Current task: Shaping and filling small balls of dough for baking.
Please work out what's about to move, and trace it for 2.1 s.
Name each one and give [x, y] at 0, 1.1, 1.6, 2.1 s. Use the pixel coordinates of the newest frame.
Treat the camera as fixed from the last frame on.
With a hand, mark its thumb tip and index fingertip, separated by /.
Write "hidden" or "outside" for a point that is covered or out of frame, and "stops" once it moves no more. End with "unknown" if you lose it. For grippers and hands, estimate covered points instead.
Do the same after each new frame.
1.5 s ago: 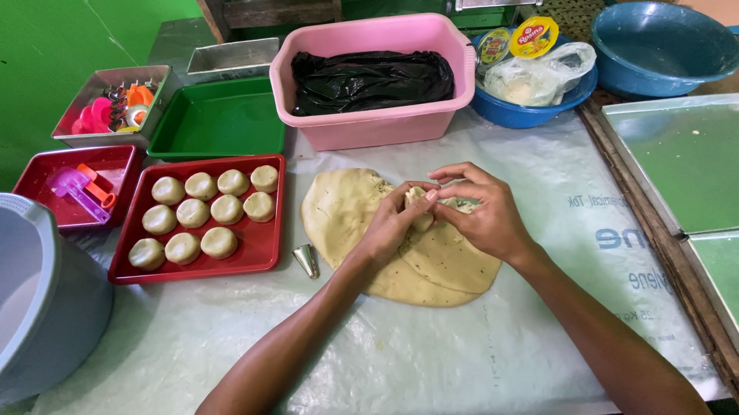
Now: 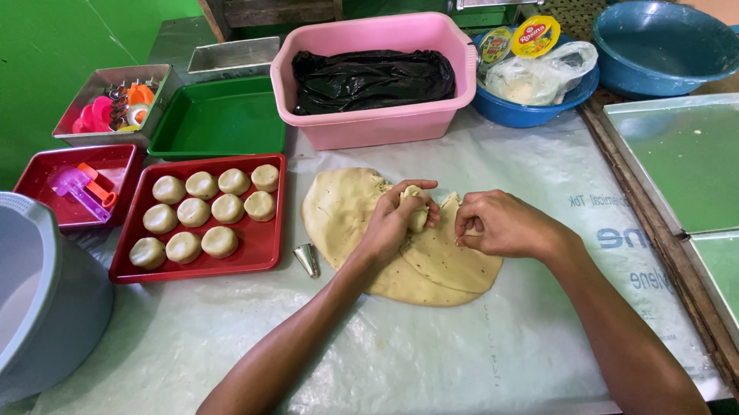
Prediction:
left hand: [425, 193]/[433, 183] [420, 199]/[433, 178] [421, 190]/[435, 177] [406, 183]/[424, 176]
right hand: [464, 243]/[467, 241] [439, 209]/[437, 206] [433, 211]/[430, 206] [419, 228]/[416, 204]

